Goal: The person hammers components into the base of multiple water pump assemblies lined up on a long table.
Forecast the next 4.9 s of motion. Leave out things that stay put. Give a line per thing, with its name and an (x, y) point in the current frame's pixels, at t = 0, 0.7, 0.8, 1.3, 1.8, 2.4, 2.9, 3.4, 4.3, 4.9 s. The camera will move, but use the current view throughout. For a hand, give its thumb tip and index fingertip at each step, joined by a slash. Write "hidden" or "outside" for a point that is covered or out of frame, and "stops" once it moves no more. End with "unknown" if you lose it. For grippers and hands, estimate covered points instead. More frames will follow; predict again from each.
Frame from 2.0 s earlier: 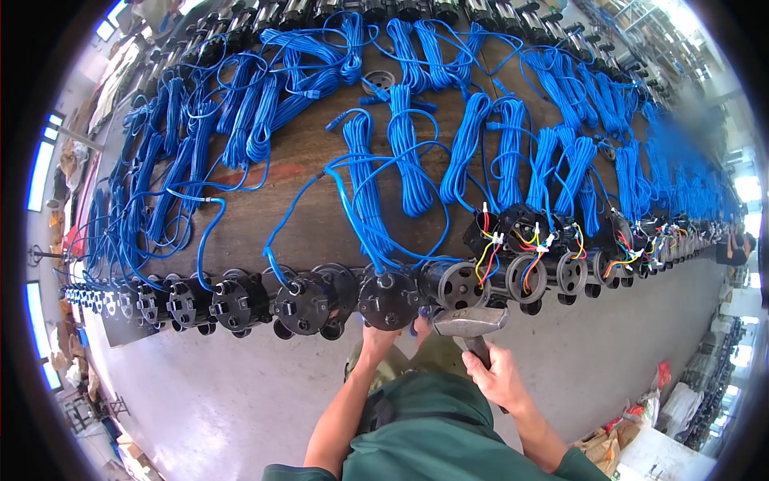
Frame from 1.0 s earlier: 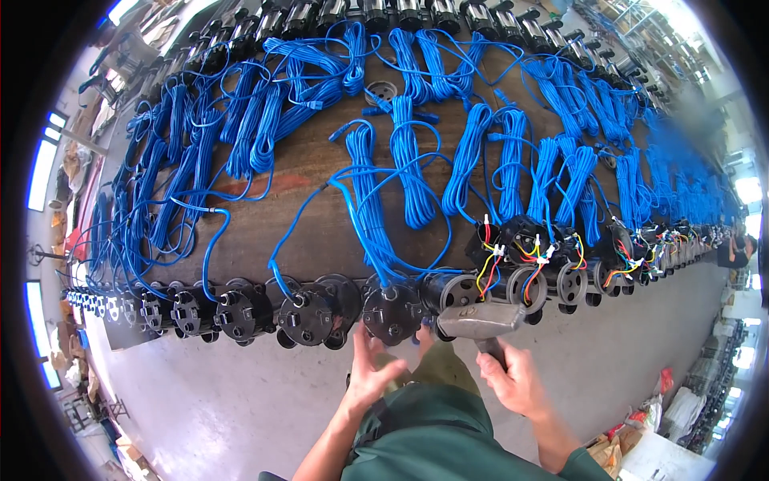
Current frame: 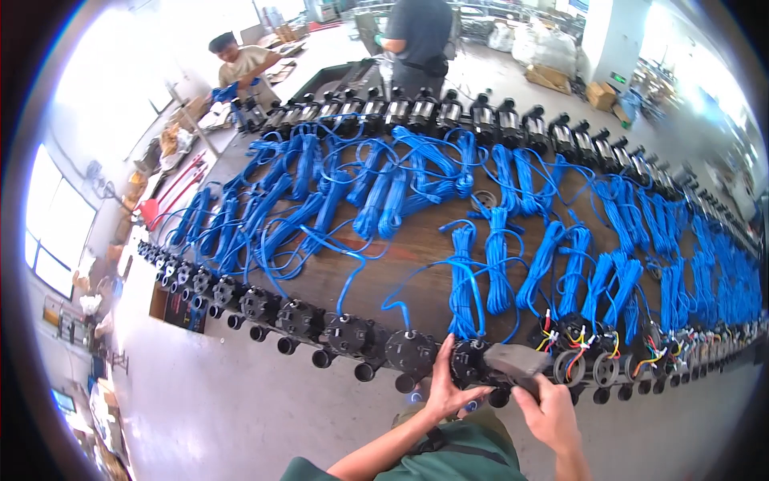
steel hammer with dark handle: (520, 370) (558, 390) (598, 390) (602, 365) (617, 367) stops
black pump cap with blue cord: (544, 333) (544, 333) (544, 333) (513, 327) (517, 293) (568, 329) (548, 344) (542, 349) stops
left hand: (488, 387)/(451, 337) (460, 385)/(437, 367) (473, 404)/(468, 392) (525, 326)/(513, 335) (502, 304)/(504, 274) (552, 351)/(546, 346) (536, 365)/(526, 319) (525, 366)/(500, 338) (528, 375)/(523, 357) (529, 375)/(527, 356)
right hand: (513, 390)/(520, 384) (551, 403)/(565, 401) (589, 400)/(605, 397) (607, 375)/(616, 360) (582, 351)/(572, 348) (577, 305)/(555, 311) (556, 316)/(546, 323) (553, 318)/(544, 324) (557, 320)/(547, 327) (552, 316)/(543, 321)

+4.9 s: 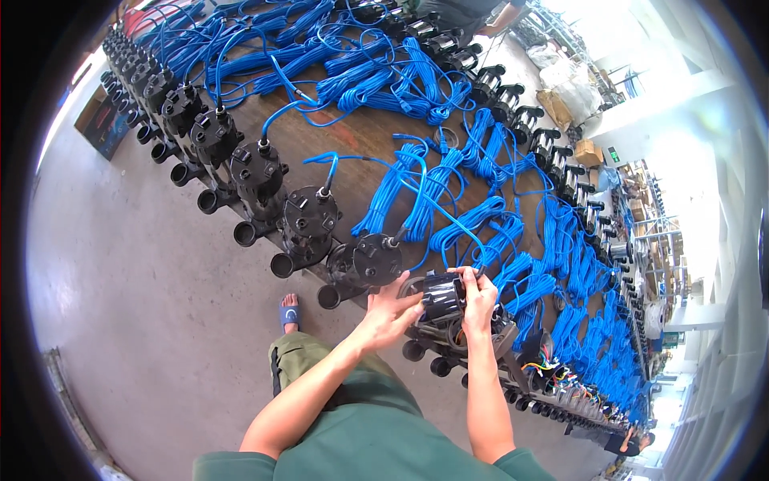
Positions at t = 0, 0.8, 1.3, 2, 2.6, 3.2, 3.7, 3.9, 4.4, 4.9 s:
steel hammer with dark handle: (505, 354) (505, 354) (505, 354) (505, 354) (505, 354) (493, 365) (462, 362) (457, 349) (448, 347) (438, 317)
black pump cap with blue cord: (442, 297) (428, 300) (429, 301) (423, 304) (405, 294) (408, 304) (406, 302) (407, 303) (406, 306) (423, 304)
left hand: (420, 317)/(425, 296) (407, 334)/(398, 281) (409, 328)/(408, 286) (390, 330)/(390, 295) (419, 297)/(415, 273) (421, 308)/(422, 278) (422, 307)/(421, 278) (422, 308)/(422, 278) (419, 308)/(423, 282) (425, 334)/(432, 278)
right hand: (468, 268)/(456, 270) (458, 271)/(446, 274) (460, 278)/(449, 276) (448, 279)/(441, 277) (486, 308)/(491, 294) (498, 382)/(509, 368) (460, 364)/(465, 366) (460, 361)/(471, 354) (447, 359)/(458, 358) (434, 333)/(444, 335)

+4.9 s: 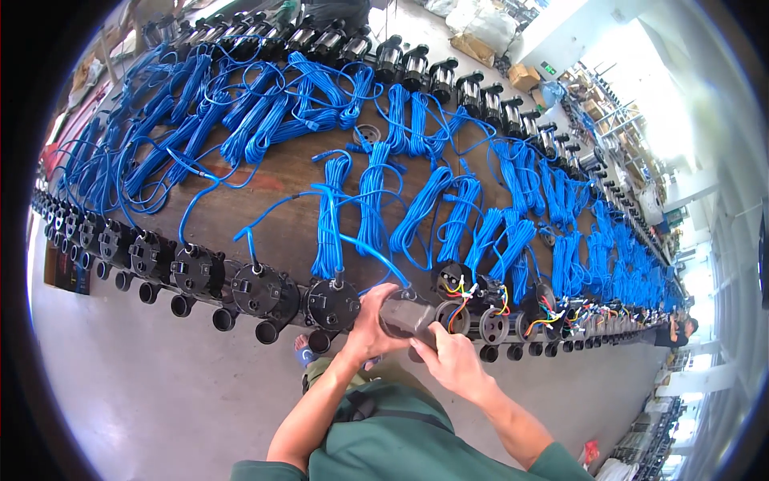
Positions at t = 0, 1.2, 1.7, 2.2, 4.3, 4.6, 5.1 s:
steel hammer with dark handle: (416, 325) (427, 327) (434, 338) (480, 341) (452, 367) (450, 369) (574, 344)
left hand: (414, 341)/(396, 288) (403, 339)/(380, 289) (394, 338)/(374, 289) (379, 360)/(350, 323) (374, 357)/(364, 339) (369, 361)/(351, 348) (462, 333)/(457, 326)
right hand: (416, 344)/(428, 339) (432, 344)/(448, 343) (433, 361)/(444, 358) (469, 359)/(469, 355) (442, 383)/(446, 396) (438, 385)/(444, 393) (564, 351)/(570, 357)

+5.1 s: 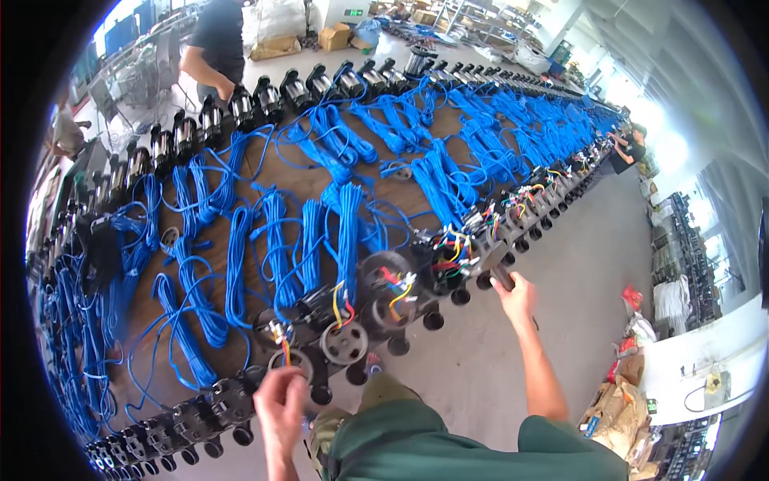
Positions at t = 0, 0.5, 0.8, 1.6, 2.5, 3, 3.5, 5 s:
steel hammer with dark handle: (497, 267) (498, 243) (509, 248) (509, 248) (509, 248) (509, 248) (509, 248) (380, 364)
black pump cap with blue cord: (272, 329) (253, 340) (251, 330) (287, 316) (300, 341) (300, 357) (290, 370) (295, 377)
left hand: (300, 380)/(298, 372) (258, 319)/(258, 323) (246, 325)/(248, 314) (282, 348)/(270, 341) (303, 362)/(269, 352) (325, 387)/(276, 361) (276, 381)/(258, 361) (296, 376)/(274, 356)
right hand: (490, 282)/(505, 282) (498, 254)/(508, 250) (396, 320)/(397, 317) (269, 286)/(269, 299) (283, 313)/(284, 317) (278, 346)/(279, 340) (277, 362)/(275, 350) (380, 387)/(384, 373)

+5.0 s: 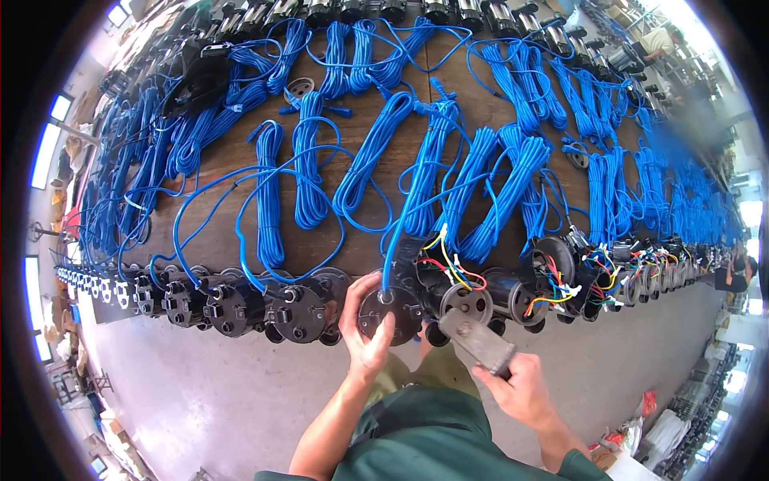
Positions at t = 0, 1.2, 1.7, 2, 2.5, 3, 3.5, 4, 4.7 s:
steel hammer with dark handle: (481, 346) (394, 319) (429, 328) (394, 322) (453, 318) (484, 350) (432, 370) (440, 393) (461, 348)
left hand: (395, 317)/(378, 279) (426, 325)/(384, 275) (423, 325)/(381, 275) (423, 325)/(384, 273) (415, 329)/(370, 269) (409, 333)/(396, 318) (413, 331)/(396, 310) (409, 333)/(394, 313) (402, 332)/(389, 316)
right hand: (473, 376)/(484, 363) (419, 341)/(434, 334) (439, 353)/(453, 342) (411, 350)/(430, 342) (451, 346)/(470, 345) (464, 367)/(475, 376) (446, 375)/(454, 370) (446, 389)/(452, 388) (451, 365)/(455, 368)

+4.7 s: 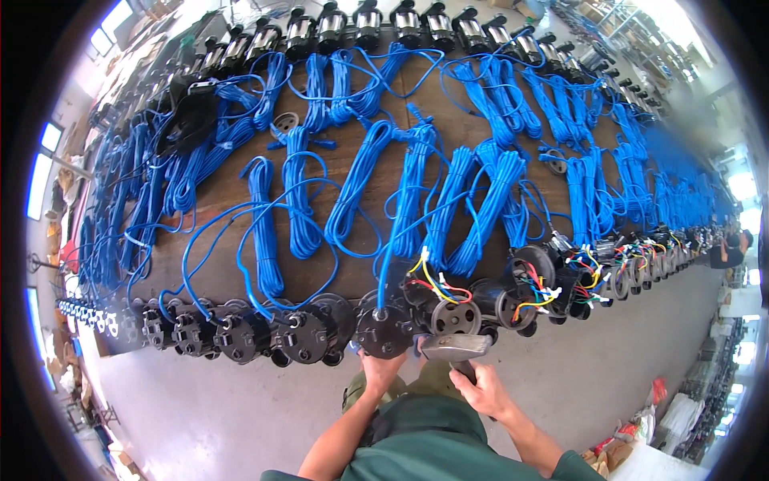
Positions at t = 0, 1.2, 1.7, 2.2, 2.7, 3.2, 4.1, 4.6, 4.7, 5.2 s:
steel hammer with dark handle: (458, 356) (628, 287) stops
black pump cap with blue cord: (422, 284) (422, 284) (405, 269) (409, 244) (496, 274) (495, 282) (472, 285) (474, 295) (478, 296) (474, 289)
black pump cap with blue cord: (572, 278) (569, 272) (553, 238) (568, 260) hidden hidden hidden hidden hidden hidden
left hand: (402, 347)/(389, 334) (496, 218)/(479, 222) (409, 245)/(391, 247) (403, 245)/(398, 232) (460, 275)/(435, 235) (502, 309)/(485, 309) (468, 294)/(436, 270) (469, 305)/(425, 279) (460, 315)/(431, 291) (459, 310)/(435, 288)
right hand: (451, 372)/(455, 375) (562, 263)/(555, 251) (558, 230)/(552, 216) (516, 247)/(513, 241) (481, 228)/(469, 233) (482, 228)/(478, 229) (471, 236)/(467, 236) (485, 244)/(480, 242) (484, 246)/(479, 245) (486, 239)/(481, 237)

